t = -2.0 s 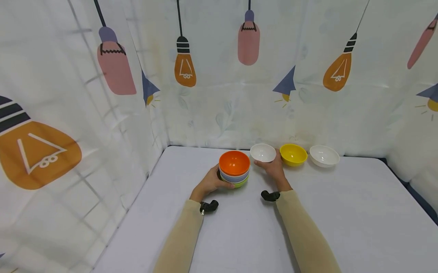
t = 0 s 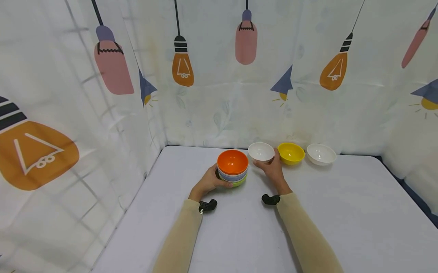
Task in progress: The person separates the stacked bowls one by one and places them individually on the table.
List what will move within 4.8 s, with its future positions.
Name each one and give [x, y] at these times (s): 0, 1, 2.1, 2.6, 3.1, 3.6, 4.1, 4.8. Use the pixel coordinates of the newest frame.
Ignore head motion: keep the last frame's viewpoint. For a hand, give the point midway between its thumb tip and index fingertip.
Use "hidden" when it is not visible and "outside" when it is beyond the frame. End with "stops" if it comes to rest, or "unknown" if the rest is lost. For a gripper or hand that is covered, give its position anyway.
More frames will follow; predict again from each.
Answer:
orange bowl: [233, 162] [233, 162] [232, 162] [232, 162] [232, 162] [232, 162] [233, 161] [240, 155]
right hand: [260, 155] [239, 164] [229, 162] [227, 163] [226, 163] [226, 163] [226, 162] [235, 156]

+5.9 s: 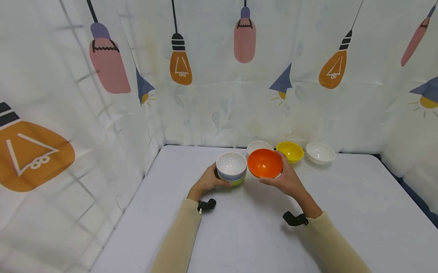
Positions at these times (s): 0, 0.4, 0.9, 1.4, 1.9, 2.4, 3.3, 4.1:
orange bowl: [265, 164] [280, 169] [295, 173] [303, 176] [308, 175] [315, 176] [329, 176] [334, 176]
right hand: [261, 165] [276, 169] [291, 173] [298, 176] [304, 177] [312, 177] [327, 178] [332, 178]

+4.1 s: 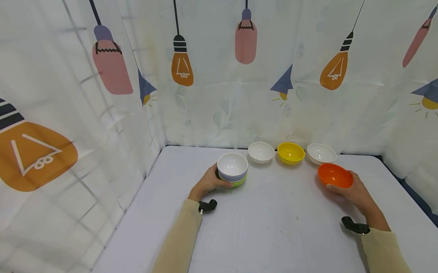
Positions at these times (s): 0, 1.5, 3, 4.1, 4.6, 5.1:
right hand: [333, 179] [338, 177] [240, 169] [230, 165] stops

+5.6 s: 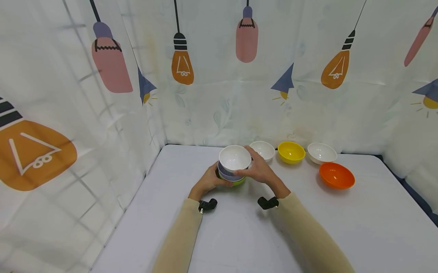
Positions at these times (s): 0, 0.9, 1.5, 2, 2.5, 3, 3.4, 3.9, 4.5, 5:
white bowl: [235, 159] [249, 161] [265, 167] [283, 172] [291, 176] [295, 176] [297, 175] stops
right hand: [230, 160] [244, 164] [263, 168] [279, 174] [289, 177] [292, 178] stops

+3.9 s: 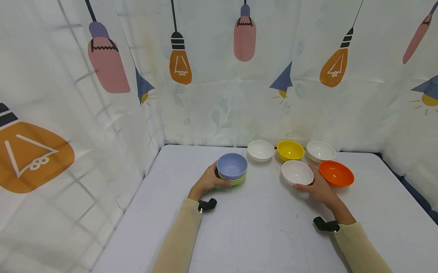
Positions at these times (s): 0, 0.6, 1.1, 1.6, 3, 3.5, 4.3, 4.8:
right hand: [294, 176] [294, 175] [294, 175] [295, 175] [257, 169] [238, 168] [230, 166] [229, 166]

